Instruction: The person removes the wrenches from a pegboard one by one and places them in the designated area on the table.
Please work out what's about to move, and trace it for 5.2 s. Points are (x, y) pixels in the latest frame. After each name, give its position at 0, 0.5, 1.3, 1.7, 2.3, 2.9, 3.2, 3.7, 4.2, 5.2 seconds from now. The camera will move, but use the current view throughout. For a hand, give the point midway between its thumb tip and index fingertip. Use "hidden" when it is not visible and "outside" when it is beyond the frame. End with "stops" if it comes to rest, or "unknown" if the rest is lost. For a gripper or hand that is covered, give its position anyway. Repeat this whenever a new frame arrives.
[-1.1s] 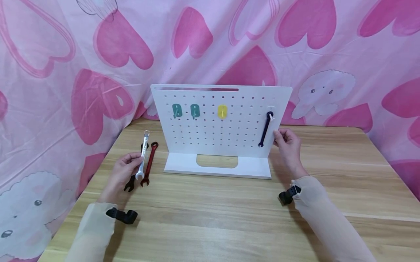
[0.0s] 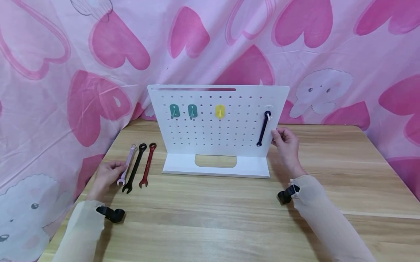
left hand: (125, 166) (125, 166) (125, 168) (125, 168) (125, 166) (141, 151) (161, 151) (191, 153) (213, 153) (242, 144)

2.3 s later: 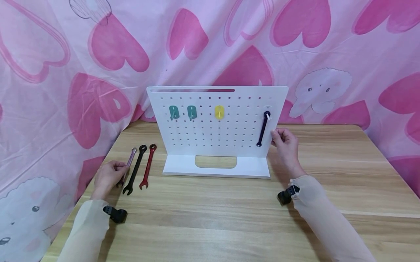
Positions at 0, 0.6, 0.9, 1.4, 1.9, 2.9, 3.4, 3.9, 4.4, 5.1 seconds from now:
left hand: (125, 167) (141, 153) (161, 152) (191, 153) (213, 154) (242, 144) (252, 140) (258, 139) (260, 138) (264, 137)

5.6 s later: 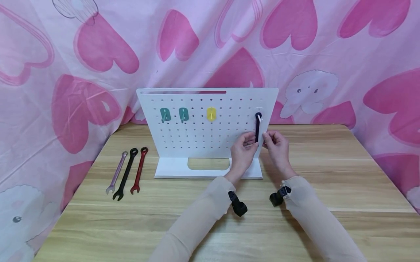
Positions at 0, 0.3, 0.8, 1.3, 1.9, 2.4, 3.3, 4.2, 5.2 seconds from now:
purple combination wrench: (257, 131) (259, 131) (261, 131) (260, 131) (258, 133) (258, 135) (258, 139) (259, 143) (261, 145)
left hand: (258, 138) (260, 138) (262, 138) (261, 138) (260, 138) (260, 140) (261, 144) (260, 148) (262, 149)

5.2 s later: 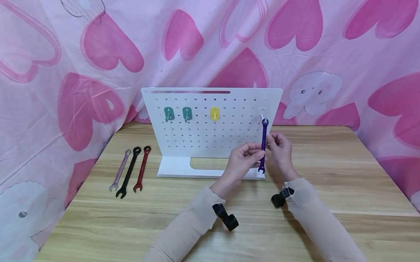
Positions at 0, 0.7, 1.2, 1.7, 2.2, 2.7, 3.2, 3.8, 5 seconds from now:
purple combination wrench: (264, 146) (262, 143) (245, 151) (224, 156) (206, 157) (187, 159) (164, 161) (145, 163) (115, 165)
left hand: (265, 150) (264, 148) (246, 153) (225, 160) (206, 161) (186, 164) (163, 164) (143, 165) (112, 167)

